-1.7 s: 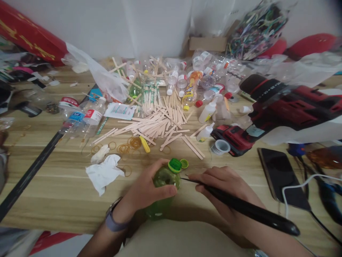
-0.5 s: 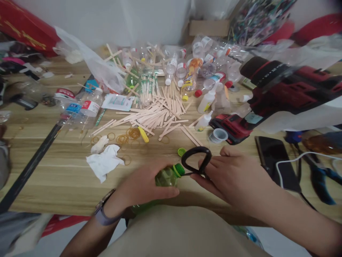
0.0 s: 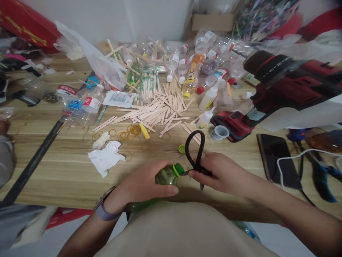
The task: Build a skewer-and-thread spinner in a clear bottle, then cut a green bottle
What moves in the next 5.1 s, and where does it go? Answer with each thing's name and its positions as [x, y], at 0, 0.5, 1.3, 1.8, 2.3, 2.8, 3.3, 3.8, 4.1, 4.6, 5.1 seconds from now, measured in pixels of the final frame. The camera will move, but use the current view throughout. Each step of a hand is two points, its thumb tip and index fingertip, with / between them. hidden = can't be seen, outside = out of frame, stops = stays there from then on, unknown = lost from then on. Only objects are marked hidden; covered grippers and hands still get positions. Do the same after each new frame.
green plastic bottle: [159, 183] [157, 177] [157, 174] [158, 175] [160, 176] [159, 178] [160, 178] [161, 176] [160, 178] [162, 172] [160, 184]
black scissors: [199, 163] [200, 162] [197, 175] [192, 176] [191, 192] [192, 191] [185, 174] [193, 176] [192, 178] [192, 173] [196, 179]
green plastic cap ring: [176, 171] [173, 160] [169, 151] [167, 152] [165, 158] [165, 158] [163, 150] [163, 147] [164, 148] [160, 143] [163, 147]
left hand: [178, 189]/[177, 165] [175, 174]/[172, 152] [173, 163]/[167, 145] [174, 163]/[166, 150] [170, 164]/[167, 157] [174, 162]/[168, 158] [172, 153]/[169, 154] [172, 151]/[170, 152] [173, 151]/[173, 149] [168, 146]/[167, 145] [168, 151]/[169, 147]
right hand: [190, 169]/[202, 178] [187, 160]/[199, 173] [196, 165]/[187, 164] [195, 167]/[186, 166] [197, 172]/[184, 174] [194, 169]/[184, 172] [186, 156]/[178, 155] [184, 155]/[176, 155] [187, 151]/[179, 152] [183, 151]/[172, 148] [184, 150]/[173, 148]

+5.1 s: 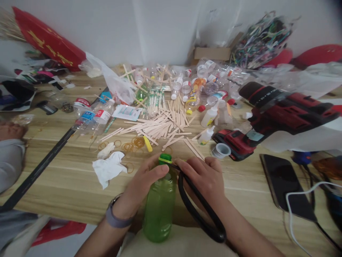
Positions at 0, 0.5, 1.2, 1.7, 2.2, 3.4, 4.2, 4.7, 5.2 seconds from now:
green plastic bottle: [160, 198] [163, 194] [159, 211] [163, 204] [166, 202] [154, 207] [153, 207] [145, 206] [156, 212]
black scissors: [196, 196] [194, 204] [200, 213] [195, 195] [196, 197] [203, 201] [214, 182] [222, 191] [218, 187]
green plastic cap ring: [165, 161] [165, 163] [168, 167] [166, 161] [168, 159] [171, 162] [174, 162] [168, 174] [179, 193]
left hand: [170, 165]/[171, 162] [174, 168]/[173, 162] [177, 172]/[178, 174] [173, 169]/[174, 161] [169, 164]/[175, 160] [176, 165]/[182, 169] [177, 165]/[182, 171] [172, 178]/[172, 179] [177, 206]/[180, 177]
right hand: [185, 165]/[174, 163] [183, 168]/[174, 164] [187, 165]/[177, 162] [186, 161]/[173, 157] [189, 163]/[177, 157] [187, 166]/[176, 156] [187, 161]/[179, 157] [230, 184]/[217, 170] [174, 203]/[174, 198]

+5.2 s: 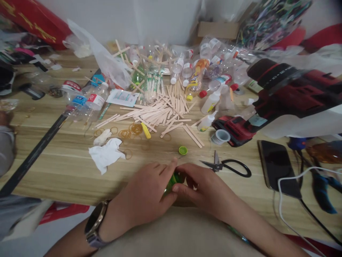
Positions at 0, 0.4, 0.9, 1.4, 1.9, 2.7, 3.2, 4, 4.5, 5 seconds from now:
green plastic bottle: [155, 194] [147, 198] [152, 181] [154, 145] [158, 139] stops
green bottle cap: [183, 151] [183, 151] [183, 151] [182, 149] [182, 153] [121, 154] [110, 151] [126, 158] [145, 167] [150, 166]
white tissue: [106, 155] [106, 155] [106, 155] [106, 155] [106, 155] [106, 155] [112, 151] [145, 182] [147, 180] [149, 181]
green plastic cap ring: [177, 177] [188, 165] [198, 153] [198, 147] [197, 141] stops
left hand: [176, 189]/[179, 162] [177, 204]/[181, 169] [170, 175]/[172, 163] [162, 141]/[160, 129] [149, 142]/[142, 128] [127, 159]/[126, 151] [113, 153]/[116, 151] [148, 168]/[151, 166] [152, 167]/[151, 161] [156, 169]/[154, 160]
right hand: [172, 186]/[173, 181] [177, 200]/[169, 191] [194, 156]/[196, 158] [182, 153]/[183, 149] [181, 158]/[180, 151] [163, 181]/[158, 166] [164, 185]/[158, 181] [157, 172]/[148, 171] [154, 179]/[151, 178] [157, 171]/[157, 176]

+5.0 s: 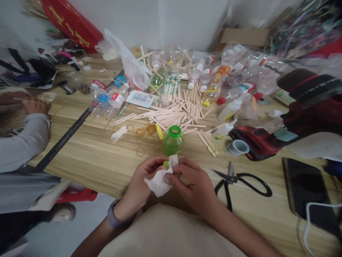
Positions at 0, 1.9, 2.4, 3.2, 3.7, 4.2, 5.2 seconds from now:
black scissors: [235, 182] [235, 182] [235, 182] [237, 187] [281, 191] [239, 169] [202, 168]
green bottle cap: [166, 165] [119, 164] [186, 181] [195, 172] [194, 171] [193, 170] [192, 168]
white tissue: [161, 180] [132, 174] [117, 156] stops
left hand: [169, 169]/[168, 161] [121, 165]/[114, 155] [185, 184]/[190, 178] [195, 175]/[198, 173] [193, 176]/[197, 171] [192, 174]/[197, 169] [190, 172]/[197, 164]
right hand: [170, 172]/[169, 176] [136, 162]/[137, 162] [220, 185]/[214, 181] [241, 182]/[226, 172] [265, 182]/[255, 180] [223, 175]/[222, 177] [210, 170]/[209, 171]

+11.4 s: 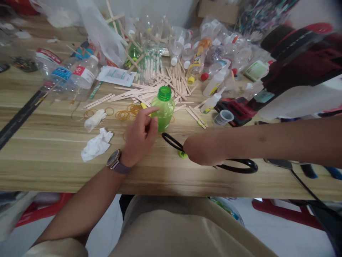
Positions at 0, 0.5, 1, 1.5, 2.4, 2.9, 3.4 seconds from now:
black scissors: hidden [184, 156] [184, 152] [220, 153] [183, 151] [178, 157] [177, 159]
green bottle cap: hidden [181, 152] [183, 154] [186, 141] [171, 143] [169, 143] [168, 144]
left hand: [155, 118]/[157, 110] [153, 118]/[153, 108] [153, 119]/[154, 110] [178, 141]/[178, 132] [172, 142]/[172, 147] [171, 142]/[172, 144] [174, 145]/[172, 139]

